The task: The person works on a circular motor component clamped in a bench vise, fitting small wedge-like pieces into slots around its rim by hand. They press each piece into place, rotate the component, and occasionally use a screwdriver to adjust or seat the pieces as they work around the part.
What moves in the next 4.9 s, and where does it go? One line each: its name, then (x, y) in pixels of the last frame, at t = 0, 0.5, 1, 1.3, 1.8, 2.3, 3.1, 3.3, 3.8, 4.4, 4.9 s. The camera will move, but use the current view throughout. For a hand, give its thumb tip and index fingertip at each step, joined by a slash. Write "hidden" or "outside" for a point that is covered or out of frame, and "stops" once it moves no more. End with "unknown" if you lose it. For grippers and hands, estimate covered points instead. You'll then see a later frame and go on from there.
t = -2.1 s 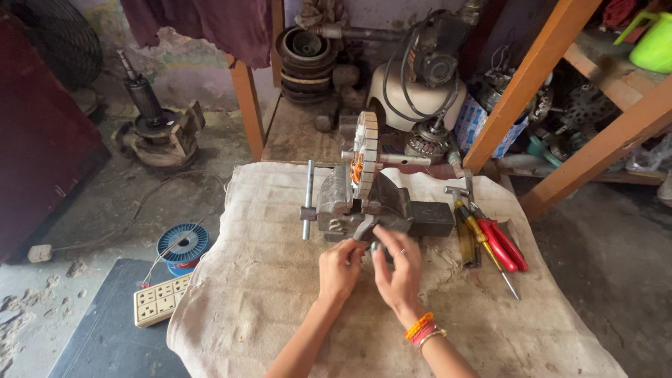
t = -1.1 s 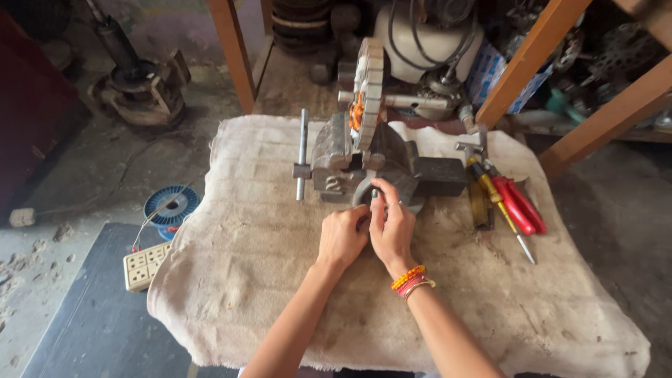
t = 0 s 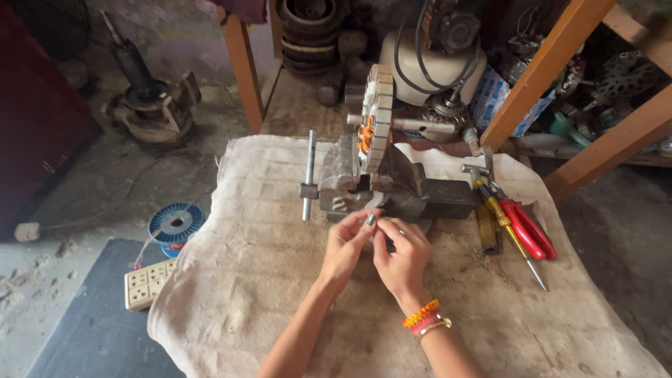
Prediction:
yellow-handled screwdriver: (506, 225) (506, 225) (506, 225) (506, 225) (506, 225) (506, 225) (506, 225) (506, 225) (503, 220) (567, 153) (476, 127)
left hand: (374, 222)/(380, 212) (379, 225)/(382, 246) (394, 252)/(386, 261) (393, 262)/(377, 262) (386, 226)/(410, 228) (381, 234)/(407, 249) (370, 221)/(355, 238) (367, 221)/(354, 238) (369, 219)/(357, 235) (371, 217)/(357, 234) (371, 218)/(363, 234)
right hand: (380, 226)/(378, 219) (388, 225)/(383, 211) (394, 155)/(406, 119) (390, 150)/(403, 117) (392, 170)/(407, 138) (395, 172)/(407, 144) (503, 223)/(515, 208) (516, 236)/(537, 221) (516, 250)/(522, 256) (527, 196)/(524, 198) (445, 108)/(432, 111)

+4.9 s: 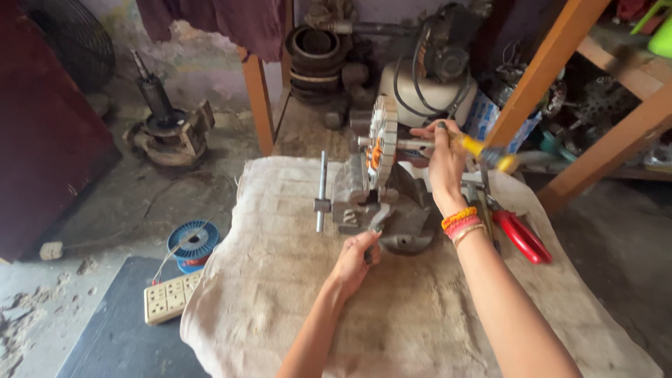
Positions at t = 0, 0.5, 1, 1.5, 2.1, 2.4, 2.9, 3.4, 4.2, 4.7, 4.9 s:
yellow-handled screwdriver: (468, 146) (466, 125) (457, 121) (471, 128) (471, 123) (473, 124) (473, 124) (533, 124) (503, 121) (497, 102) (489, 95)
left hand: (376, 232)/(369, 248) (389, 243)/(384, 247) (383, 243)/(378, 249) (393, 249)/(386, 255) (391, 247)/(386, 251) (392, 246)/(386, 252) (383, 234)/(364, 227) (358, 104)/(358, 86) (374, 131)/(360, 111) stops
right hand: (441, 130)/(429, 132) (430, 126)/(418, 133) (424, 127)/(413, 133) (439, 133)/(425, 139) (438, 130)/(423, 138) (441, 126)/(424, 133) (434, 130)/(416, 138) (466, 110)/(442, 115) (435, 119)/(414, 132) (416, 116)/(410, 118) (419, 113)/(414, 121)

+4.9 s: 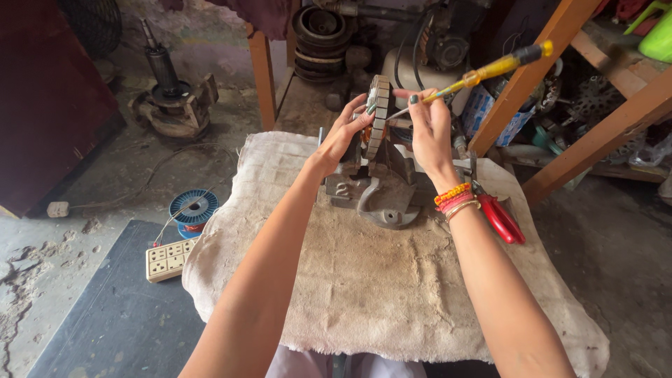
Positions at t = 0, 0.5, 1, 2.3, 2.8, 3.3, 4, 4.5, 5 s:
yellow-handled screwdriver: (472, 79) (461, 97) (460, 97) (460, 101) (496, 84) (489, 197) (477, 205) stops
left hand: (371, 113)/(362, 96) (372, 114)/(363, 97) (373, 114)/(364, 97) (369, 113)/(363, 99) (371, 114)/(364, 99) (372, 113)/(365, 98) (340, 146)/(338, 135) stops
right hand: (414, 97)/(409, 105) (418, 100)/(401, 112) (418, 101)/(397, 109) (429, 96)/(404, 112) (453, 104)/(433, 105) (493, 213)/(494, 207) (408, 153)/(406, 156) (405, 158)/(404, 156) (401, 165)/(401, 159)

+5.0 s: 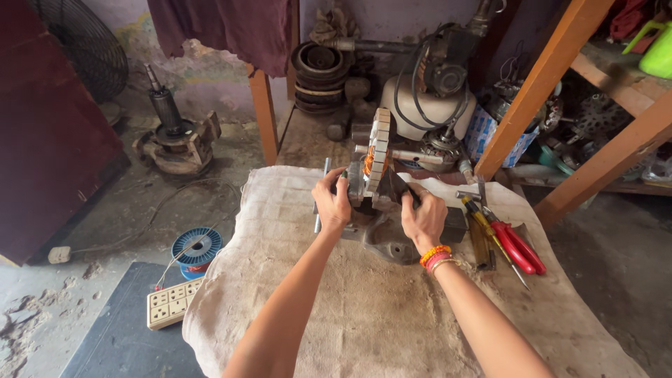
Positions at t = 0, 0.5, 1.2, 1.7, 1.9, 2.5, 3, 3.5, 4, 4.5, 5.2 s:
thin copper wire: hidden hidden hidden hidden hidden (398, 174) (407, 177) (404, 196) (368, 159) (348, 146) (408, 135)
left hand: (343, 177)/(343, 168) (346, 186)/(343, 173) (346, 182)/(344, 170) (343, 181)/(341, 170) (341, 179)/(334, 165) (375, 184)/(378, 151) (393, 182)/(400, 174) (392, 188)/(400, 179) (352, 160)/(361, 153) (332, 151)/(339, 151) (364, 142)/(362, 127)
right hand: (408, 193)/(407, 187) (412, 190)/(409, 181) (414, 188)/(409, 176) (419, 186)/(411, 175) (429, 171)/(420, 165) (410, 178)/(403, 167) (426, 171)/(409, 155) (413, 186)/(393, 155) (418, 175)/(410, 138) (417, 177)/(414, 135) (428, 136)/(442, 113)

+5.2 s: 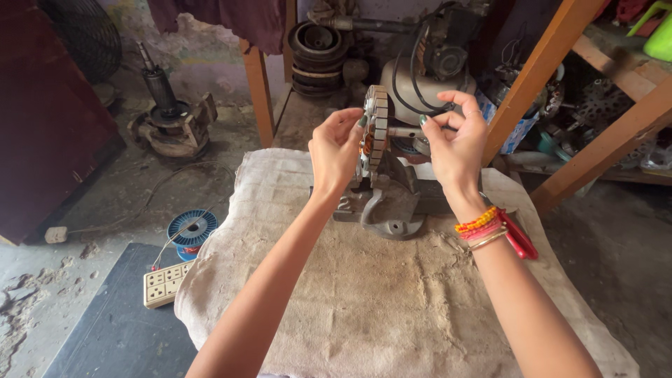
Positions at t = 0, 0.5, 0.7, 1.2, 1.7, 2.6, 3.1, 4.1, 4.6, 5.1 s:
thin copper wire: (404, 118) (408, 123) (407, 124) (411, 156) (426, 179) (361, 141) (349, 131) (347, 140) (349, 140) (358, 127)
left hand: (360, 124)/(358, 108) (357, 136)/(361, 113) (358, 140)/(361, 116) (330, 129)/(336, 115) (399, 188)/(405, 174) (345, 145)/(348, 149) (334, 130)/(332, 137) (339, 152)/(335, 151) (341, 154)/(339, 150) (351, 127)/(341, 116)
right hand: (425, 118)/(439, 95) (434, 125)/(436, 110) (437, 123)/(437, 109) (433, 170)/(436, 153) (427, 196)/(439, 175) (426, 161)/(411, 114) (413, 161)/(403, 116) (411, 157)/(402, 112) (412, 157)/(405, 116) (383, 151)/(386, 129)

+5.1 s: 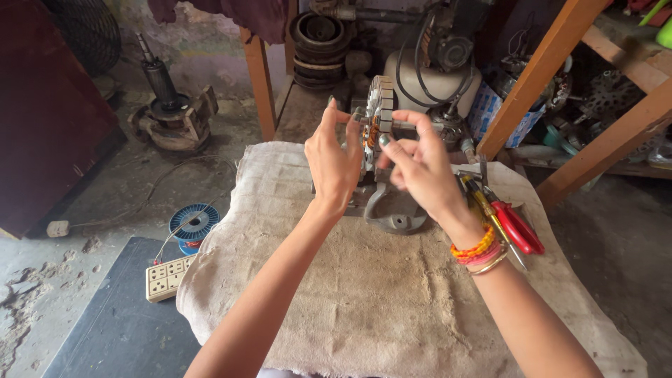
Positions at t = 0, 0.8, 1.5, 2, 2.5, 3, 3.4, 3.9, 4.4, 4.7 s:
thin copper wire: (361, 120) (406, 148) (416, 176) (392, 172) (390, 176) (382, 175) (390, 171) (391, 170) (396, 160) (372, 127)
left hand: (354, 119)/(344, 108) (349, 122)/(347, 115) (395, 182)/(404, 171) (370, 144)/(379, 154) (394, 148)/(396, 157) (383, 148)/(392, 161) (383, 167)/(386, 180) (386, 168)/(387, 183) (389, 161)/(392, 177) (361, 128)/(372, 146)
right hand: (387, 144)/(390, 122) (440, 169)/(435, 145) (430, 220)/(423, 174) (429, 160)/(395, 113) (412, 171)/(407, 113) (413, 163)/(397, 107) (398, 168)/(401, 120) (400, 167)/(395, 124) (401, 150)/(407, 115) (413, 143)/(417, 102)

